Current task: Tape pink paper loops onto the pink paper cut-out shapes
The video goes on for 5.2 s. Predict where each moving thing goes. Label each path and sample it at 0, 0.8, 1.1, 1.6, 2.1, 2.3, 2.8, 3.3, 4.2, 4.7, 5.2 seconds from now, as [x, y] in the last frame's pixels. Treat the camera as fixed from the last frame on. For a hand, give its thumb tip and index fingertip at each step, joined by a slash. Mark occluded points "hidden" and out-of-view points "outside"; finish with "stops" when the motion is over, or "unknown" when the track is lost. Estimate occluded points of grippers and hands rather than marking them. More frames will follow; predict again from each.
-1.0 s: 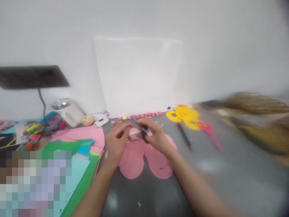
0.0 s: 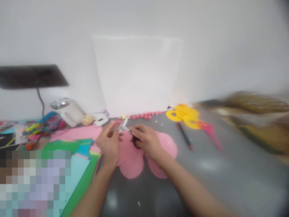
black-handled scissors: [134, 136] [145, 125] [143, 133] [142, 135] [142, 135] [143, 135] [146, 134] [146, 141] stops
thin white tape roll: [123, 125] [125, 127] [126, 138] stops
small rolled pink paper rose: hidden [119, 122] [120, 122] [125, 124] [126, 125] [127, 125] [125, 123] [130, 126] stops
left hand: [118, 124]/[117, 121] [120, 125]/[119, 121] [121, 123]/[120, 121] [125, 126]/[126, 122] [128, 127]/[129, 123] [127, 126]/[127, 122] [125, 124]/[124, 121] [130, 127]/[129, 124] stops
right hand: [139, 137]/[129, 129] [146, 130]/[140, 124] [147, 135]/[137, 131] [145, 134]/[135, 131] [147, 135]/[136, 132] [147, 135]/[137, 131] [152, 138]/[143, 130] [138, 132]/[136, 130] [138, 132]/[134, 132] [136, 131]/[136, 130] [137, 131]/[138, 133]

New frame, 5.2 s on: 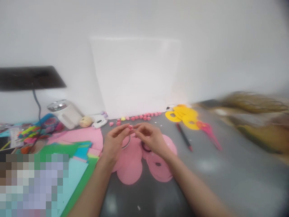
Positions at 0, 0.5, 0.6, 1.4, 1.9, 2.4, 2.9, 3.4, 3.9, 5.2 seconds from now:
small rolled pink paper rose: [131, 128] [134, 129] [135, 129] [135, 131] [137, 132] [137, 132] [137, 132] [136, 131] [137, 132] [137, 133]
left hand: [130, 129]/[129, 125] [135, 132]/[133, 127] [136, 133]/[134, 126] [133, 133]/[136, 130] [134, 135]/[138, 132] [135, 135]/[139, 133] [135, 134]/[138, 132] [135, 133]/[137, 131] [135, 134]/[137, 133] [134, 134]/[137, 134]
right hand: [137, 133]/[138, 135] [138, 131]/[139, 127] [138, 131]/[140, 127] [140, 129]/[139, 131] [140, 132]/[139, 134] [141, 133]/[140, 134] [141, 130]/[145, 128] [140, 130]/[138, 130] [139, 131]/[138, 134] [139, 135]/[137, 136]

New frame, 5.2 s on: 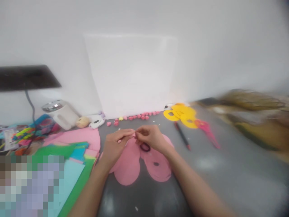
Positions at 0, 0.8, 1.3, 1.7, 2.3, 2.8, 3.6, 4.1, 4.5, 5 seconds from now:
small rolled pink paper rose: [134, 133] [133, 133] [128, 129] [132, 132] [132, 132] [133, 135] [132, 133] stops
left hand: [131, 135]/[135, 134] [131, 134]/[132, 131] [125, 128]/[124, 125] [130, 133]/[131, 130] [130, 133]/[131, 131] [132, 136]/[133, 133] [132, 135]/[132, 132] [132, 135]/[131, 131] [132, 135]/[132, 132] [131, 132]/[133, 130]
right hand: [137, 135]/[135, 136] [138, 129]/[138, 133] [136, 134]/[139, 131] [136, 132]/[136, 134] [137, 133]/[134, 135] [135, 134]/[136, 133] [134, 134]/[132, 135] [131, 140]/[131, 135] [132, 137]/[130, 135] [132, 136]/[131, 133]

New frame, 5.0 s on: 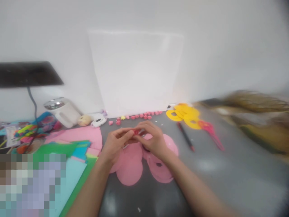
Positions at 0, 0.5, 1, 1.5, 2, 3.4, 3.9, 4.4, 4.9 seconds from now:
small rolled pink paper rose: [136, 131] [135, 132] [132, 131] [132, 131] [135, 131] [156, 119] [155, 118] [154, 118] hidden
pink paper spiral cut-out: [160, 168] [160, 168] [160, 168] [160, 168] [160, 168] [160, 168] [160, 168] [164, 163] [146, 132]
left hand: [134, 131]/[136, 130] [132, 130]/[135, 129] [132, 130]/[131, 127] [134, 132]/[132, 129] [133, 131]/[134, 128] [135, 139]/[136, 134] [161, 177]/[162, 162] [165, 179]/[162, 171] [146, 140]/[151, 142]
right hand: [135, 136]/[134, 132] [136, 133]/[135, 130] [137, 133]/[134, 132] [135, 135]/[133, 134] [136, 135]/[133, 127] [156, 121]/[153, 118] [158, 118]/[154, 114] [155, 118]/[152, 116] [152, 115]/[150, 115]

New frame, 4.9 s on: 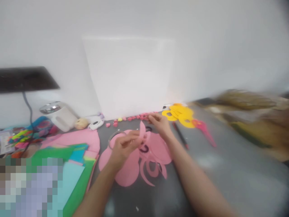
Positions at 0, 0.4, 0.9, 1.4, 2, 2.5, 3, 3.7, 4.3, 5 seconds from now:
pink paper spiral cut-out: [142, 133] [132, 128] [130, 128] [145, 111] [138, 118] [130, 128] [133, 127] [131, 139] [130, 145] [130, 145]
pink paper spiral cut-out: [153, 169] [153, 169] [153, 169] [153, 169] [148, 147] [149, 157] stops
left hand: [142, 140]/[146, 142] [128, 127]/[131, 130] [128, 128]/[133, 132] [155, 163]/[160, 171] [130, 129]/[132, 127] [133, 133]/[128, 125] [128, 131]/[131, 127] [129, 130]/[129, 128] [130, 132]/[129, 133] [131, 132]/[129, 132]
right hand: [148, 116]/[146, 116] [142, 126]/[138, 122] [140, 126]/[138, 124] [150, 115]/[151, 116] [144, 120]/[144, 118] [138, 127]/[136, 127] [141, 121]/[136, 124] [137, 131]/[137, 127] [135, 138]/[133, 133] [135, 132]/[133, 133]

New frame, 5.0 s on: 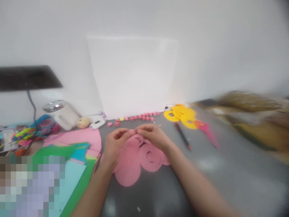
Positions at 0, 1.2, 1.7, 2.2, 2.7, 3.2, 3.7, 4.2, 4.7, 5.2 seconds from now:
pink paper spiral cut-out: [133, 145] [131, 156] [131, 156] [131, 154] [138, 146] [139, 146] [141, 147] [143, 151] [145, 154] [145, 159]
left hand: [133, 132]/[131, 132] [134, 131]/[133, 134] [134, 132]/[132, 135] [134, 131]/[134, 133] [135, 132]/[133, 136] [134, 131]/[132, 135] [136, 132]/[135, 137] [137, 133]/[139, 139] [141, 137]/[140, 147] [144, 145]/[140, 155]
right hand: [138, 131]/[135, 133] [137, 132]/[133, 134] [137, 132]/[132, 133] [137, 130]/[137, 134] [138, 131]/[136, 125] [138, 130]/[137, 124] [138, 132]/[137, 125] [137, 137]/[136, 127] [137, 144]/[134, 133] [135, 162]/[127, 136]

